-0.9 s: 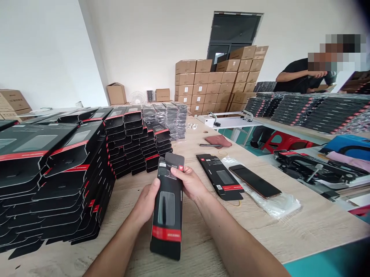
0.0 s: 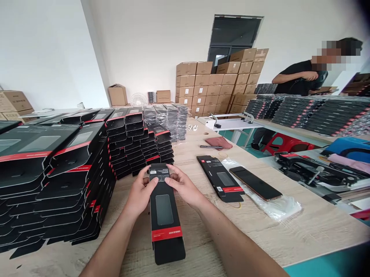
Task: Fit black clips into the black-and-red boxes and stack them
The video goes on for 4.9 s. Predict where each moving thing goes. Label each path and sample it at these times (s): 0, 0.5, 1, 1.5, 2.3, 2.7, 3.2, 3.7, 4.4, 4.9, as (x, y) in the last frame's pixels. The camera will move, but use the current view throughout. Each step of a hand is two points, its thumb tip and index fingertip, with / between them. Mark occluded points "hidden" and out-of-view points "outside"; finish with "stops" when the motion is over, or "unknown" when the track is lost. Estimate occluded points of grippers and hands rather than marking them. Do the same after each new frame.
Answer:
black-and-red box: (165, 212) (158, 225) (159, 228) (158, 224) (187, 136) (159, 125) stops
black-and-red box: (221, 178) (221, 178) (221, 178) (221, 178) (221, 178) (221, 178) (223, 176) (203, 159) (149, 156) (152, 155)
left hand: (157, 178)/(152, 166) (161, 184)/(165, 179) (163, 188)/(164, 174) (158, 183)/(161, 174) (144, 172)/(143, 161) (154, 181)/(157, 172) (155, 182)/(161, 179) (162, 185)/(169, 183) (154, 184)/(155, 178) (159, 180)/(159, 175)
right hand: (166, 179)/(165, 167) (170, 175)/(169, 172) (172, 177)/(173, 181) (172, 173)/(162, 175) (192, 133)/(192, 128) unknown

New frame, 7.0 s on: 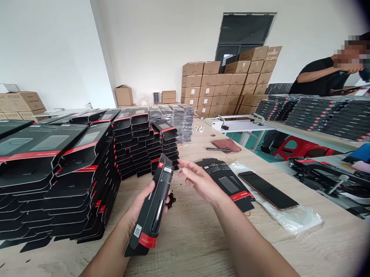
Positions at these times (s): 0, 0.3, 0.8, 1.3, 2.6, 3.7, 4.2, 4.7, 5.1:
black-and-red box: (152, 208) (169, 204) (157, 202) (163, 217) (157, 226) (160, 123) stops
black-and-red box: (229, 184) (229, 184) (229, 184) (229, 184) (229, 184) (229, 184) (233, 186) (186, 169) (146, 155)
left hand: (157, 182)/(171, 187) (163, 183)/(175, 193) (152, 176)/(154, 178) (156, 178)/(155, 171) (161, 186)/(162, 174) (158, 182)/(162, 182) (159, 183)/(165, 184) (162, 183)/(169, 186) (157, 179)/(160, 174)
right hand: (182, 172)/(176, 171) (176, 174)/(171, 174) (163, 192)/(160, 186) (168, 185)/(165, 172) (173, 180)/(163, 178) (192, 107)/(194, 119) (231, 183)/(244, 185) unknown

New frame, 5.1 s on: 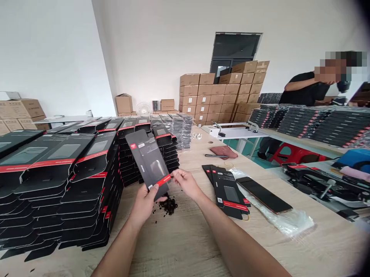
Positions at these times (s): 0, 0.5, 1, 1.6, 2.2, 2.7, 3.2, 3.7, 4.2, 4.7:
black-and-red box: (150, 162) (154, 161) (150, 164) (152, 164) (153, 165) (153, 162) (156, 163) (164, 186) (164, 219) (166, 222)
small black clip: hidden hidden hidden (175, 190) (180, 193) (164, 189) hidden hidden hidden hidden
left hand: (161, 184)/(163, 180) (159, 192)/(161, 186) (163, 189)/(163, 184) (162, 189)/(162, 183) (162, 189)/(162, 184) (164, 188)/(164, 182) (164, 188)/(168, 185) (168, 193)/(171, 187) (164, 190)/(178, 196) (162, 189)/(183, 202)
right hand: (171, 174)/(169, 181) (170, 194)/(167, 195) (167, 194)/(166, 195) (176, 189)/(174, 192) (183, 194)/(181, 194) (169, 188)/(167, 191) (169, 188)/(165, 188) (173, 184)/(173, 188) (176, 184)/(177, 175) (182, 193)/(175, 191)

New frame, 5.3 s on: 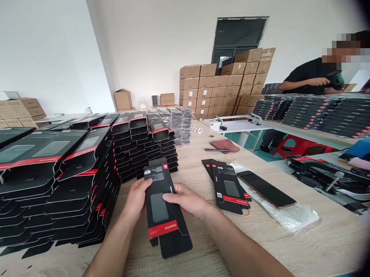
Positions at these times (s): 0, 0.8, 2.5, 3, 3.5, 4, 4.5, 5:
black-and-red box: (164, 207) (158, 227) (174, 131) (154, 121) stops
black-and-red box: (229, 186) (229, 186) (229, 186) (229, 186) (196, 174) (156, 160) (154, 158) (150, 159)
left hand: (154, 179)/(158, 179) (162, 185)/(164, 180) (141, 172)/(141, 163) (146, 174)/(144, 165) (155, 180)/(157, 174) (163, 187)/(167, 184) (159, 189)/(160, 182) (161, 185)/(161, 179)
right hand: (164, 195)/(159, 194) (173, 177)/(171, 175) (172, 123)/(173, 120) unknown

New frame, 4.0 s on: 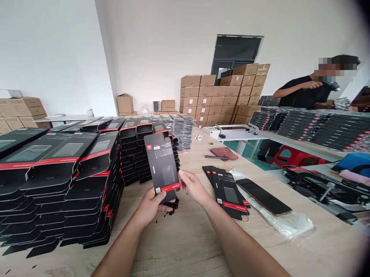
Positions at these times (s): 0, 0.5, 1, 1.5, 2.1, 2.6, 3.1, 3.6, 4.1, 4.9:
black-and-red box: (163, 165) (161, 163) (157, 163) (156, 163) (159, 165) (174, 167) (170, 165) (167, 209) stops
small black clip: hidden hidden (179, 196) (177, 197) (167, 189) hidden hidden hidden hidden hidden
left hand: (169, 191)/(172, 188) (164, 193)/(165, 187) (166, 189)/(165, 183) (164, 189)/(165, 184) (166, 189)/(168, 185) (168, 187)/(172, 186) (174, 192)/(176, 190) (164, 187)/(178, 195) (163, 187)/(183, 197) (161, 183)/(157, 176)
right hand: (178, 175)/(176, 184) (179, 198)/(172, 197) (184, 195)/(177, 194) (185, 198)/(178, 197) (169, 190)/(167, 191) (170, 186)/(167, 187) (181, 176)/(180, 179) (178, 185)/(178, 175) (188, 183)/(182, 180) (172, 194)/(169, 187)

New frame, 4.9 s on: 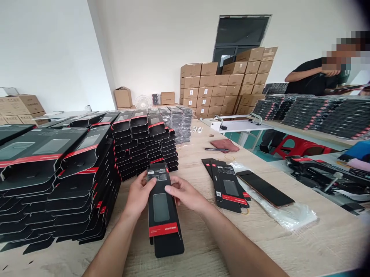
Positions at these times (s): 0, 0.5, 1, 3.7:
black-and-red box: (162, 208) (162, 223) (162, 230) (153, 115)
left hand: (155, 178)/(152, 171) (161, 182)/(161, 176) (168, 192)/(170, 185) (156, 179)/(161, 177)
right hand: (166, 189)/(164, 182) (173, 175)/(169, 179) (178, 174)/(177, 182) unknown

